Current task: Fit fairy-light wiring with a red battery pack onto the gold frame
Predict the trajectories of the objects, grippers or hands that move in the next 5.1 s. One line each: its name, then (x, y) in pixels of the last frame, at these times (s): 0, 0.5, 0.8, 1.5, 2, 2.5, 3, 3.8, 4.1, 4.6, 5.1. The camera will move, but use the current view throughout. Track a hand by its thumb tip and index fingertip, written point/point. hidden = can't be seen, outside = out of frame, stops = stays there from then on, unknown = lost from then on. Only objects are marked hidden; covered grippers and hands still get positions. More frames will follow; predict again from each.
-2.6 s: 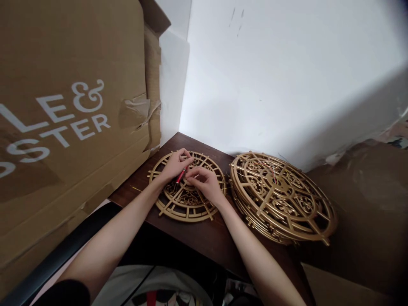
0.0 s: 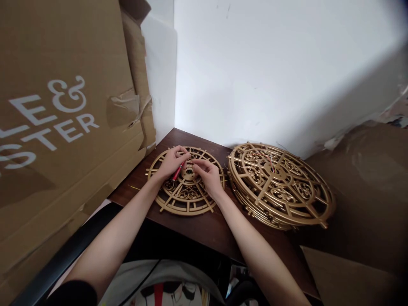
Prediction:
red battery pack: (178, 172) (175, 178) (181, 175) (187, 166) (179, 169) (176, 170) (179, 167) (177, 168) (177, 168) (176, 168) (175, 172)
thin fairy-light wires: (192, 162) (192, 167) (192, 164) (198, 165) (199, 163) (193, 164) (190, 166) (191, 166) (193, 163) (202, 158) (197, 161)
left hand: (192, 155)/(188, 156) (198, 164)/(195, 163) (195, 155)/(195, 156) (199, 171)/(199, 166) (197, 166)/(197, 166) (194, 157)/(192, 158) (194, 156)/(191, 157) (193, 156)/(190, 157) (191, 156)/(190, 157) (194, 156)/(191, 156) (197, 162)/(197, 161)
right hand: (192, 166)/(192, 163) (192, 169)/(189, 168) (193, 167)/(192, 166) (201, 162)/(200, 161) (202, 161)/(202, 161) (199, 169)/(194, 169) (191, 172)/(187, 172) (192, 171)/(192, 174) (195, 167)/(193, 167) (206, 161)/(205, 159) (198, 164)/(196, 166)

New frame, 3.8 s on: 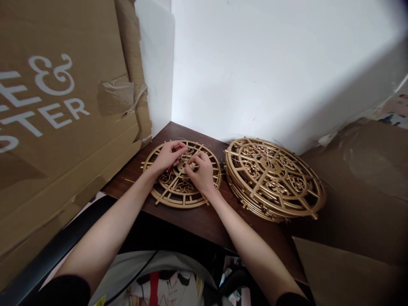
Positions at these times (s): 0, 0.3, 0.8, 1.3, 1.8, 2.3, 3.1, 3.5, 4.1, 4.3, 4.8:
thin fairy-light wires: (187, 160) (189, 156) (198, 151) (193, 155) stops
left hand: (189, 150)/(186, 151) (188, 150)/(186, 151) (191, 150)/(188, 150) (193, 156)/(193, 155) (193, 154)/(191, 154) (193, 155)/(192, 155) (189, 148)/(186, 149) (192, 154)/(189, 154) stops
right hand: (188, 165)/(188, 167) (191, 160)/(190, 161) (203, 154)/(201, 153) (194, 157)/(193, 160) (192, 158)/(191, 160) (192, 159)/(191, 162) (194, 157)/(192, 156) (193, 158)/(191, 159) (194, 157)/(192, 158) stops

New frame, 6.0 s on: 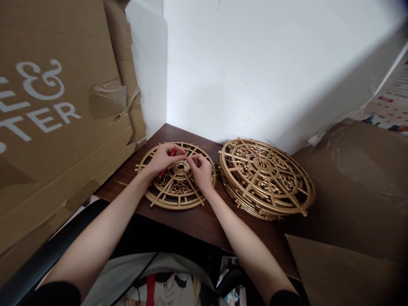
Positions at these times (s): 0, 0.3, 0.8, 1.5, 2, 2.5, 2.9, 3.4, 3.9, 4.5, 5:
thin fairy-light wires: (187, 157) (188, 157) (189, 153) (187, 154) (189, 154) (190, 154) (189, 154) (188, 154) (184, 156) (180, 157) (173, 165)
left hand: (188, 157)/(185, 155) (188, 157)/(185, 155) (182, 146)/(183, 146) (184, 152)/(181, 148) (189, 156)/(188, 153) (189, 157)/(190, 151) (188, 156)/(189, 152) (188, 155)/(187, 153) (186, 154)/(184, 153) (184, 151)/(180, 151) (178, 148)/(173, 147)
right hand: (188, 157)/(188, 160) (191, 156)/(190, 158) (193, 154)/(193, 156) (191, 154)/(191, 157) (192, 154)/(191, 155) (191, 155)/(191, 157) (190, 155)/(190, 157) (189, 156)/(190, 156) (184, 158)/(183, 161) (182, 160)/(182, 160) (167, 173)/(171, 175)

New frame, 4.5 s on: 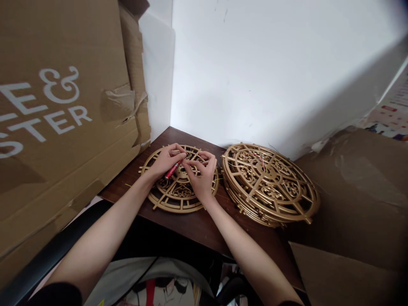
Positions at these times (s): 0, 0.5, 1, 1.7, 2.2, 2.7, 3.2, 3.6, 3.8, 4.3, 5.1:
red battery pack: (172, 170) (172, 166) (174, 167) (174, 170) (175, 170) (173, 172) (175, 171) (175, 171) (175, 172) (168, 172) (168, 178)
thin fairy-light wires: (184, 161) (177, 169) (177, 170) (177, 172) (178, 172) (176, 175) (177, 174) (177, 175) (177, 175) (187, 157) (195, 164)
left hand: (188, 155)/(184, 155) (182, 151)/(177, 151) (180, 154)/(176, 152) (181, 154)/(177, 153) (183, 156)/(179, 155) (181, 157)/(178, 155) (181, 158)/(179, 156) (181, 158)/(179, 157) (181, 159)/(180, 157) (184, 154)/(179, 154) (193, 165)/(194, 166)
right hand: (186, 164)/(185, 164) (171, 176)/(174, 178) (171, 175)/(176, 179) (170, 177)/(177, 185) (170, 177)/(177, 186) (171, 178)/(173, 185) (171, 179)/(175, 185) (170, 179)/(174, 184) (170, 178)/(174, 184) (190, 162)/(186, 166) (210, 150)/(202, 156)

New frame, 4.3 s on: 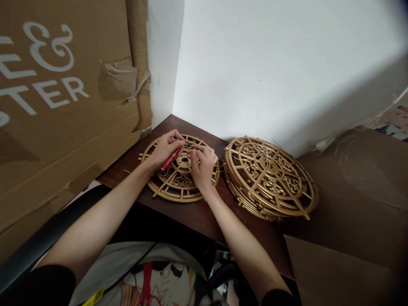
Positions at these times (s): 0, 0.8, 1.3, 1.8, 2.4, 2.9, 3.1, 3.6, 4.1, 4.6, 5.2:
thin fairy-light wires: (189, 147) (197, 154) (196, 149) (189, 151) (186, 153) (186, 152) (186, 151) (181, 155) (182, 152) (188, 152) (190, 150)
left hand: (186, 144)/(181, 142) (195, 156)/(196, 156) (193, 151)/(192, 154) (188, 143)/(186, 145) (188, 144)/(187, 145) (187, 143)/(184, 144) (187, 143)/(183, 144) (186, 142)/(183, 146) (185, 145)/(182, 142) (190, 153)/(191, 155) (187, 148)/(187, 137)
right hand: (192, 152)/(187, 156) (214, 141)/(205, 147) (213, 143)/(209, 145) (194, 157)/(196, 150) (186, 160)/(186, 160) (187, 155)/(186, 157) (188, 155)/(186, 157) (181, 160)/(179, 165) (182, 162)/(179, 160) (187, 156)/(183, 157) (197, 155)/(191, 152)

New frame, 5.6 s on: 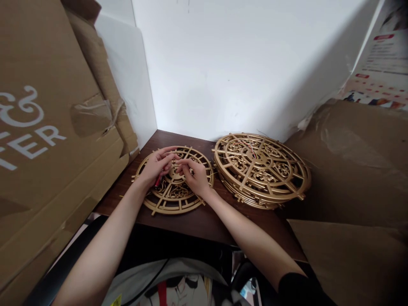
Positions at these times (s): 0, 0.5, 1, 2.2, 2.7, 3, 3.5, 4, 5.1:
red battery pack: (159, 179) (160, 181) (161, 177) (162, 177) (163, 173) (163, 172) stops
left hand: (176, 157)/(178, 148) (181, 163)/(183, 162) (180, 161)/(180, 161) stops
right hand: (183, 166)/(176, 166) (183, 171)/(178, 176) (181, 164)/(181, 177) (182, 162)/(180, 165) (180, 162)/(179, 166) (179, 163)/(180, 167) (178, 164)/(178, 166) stops

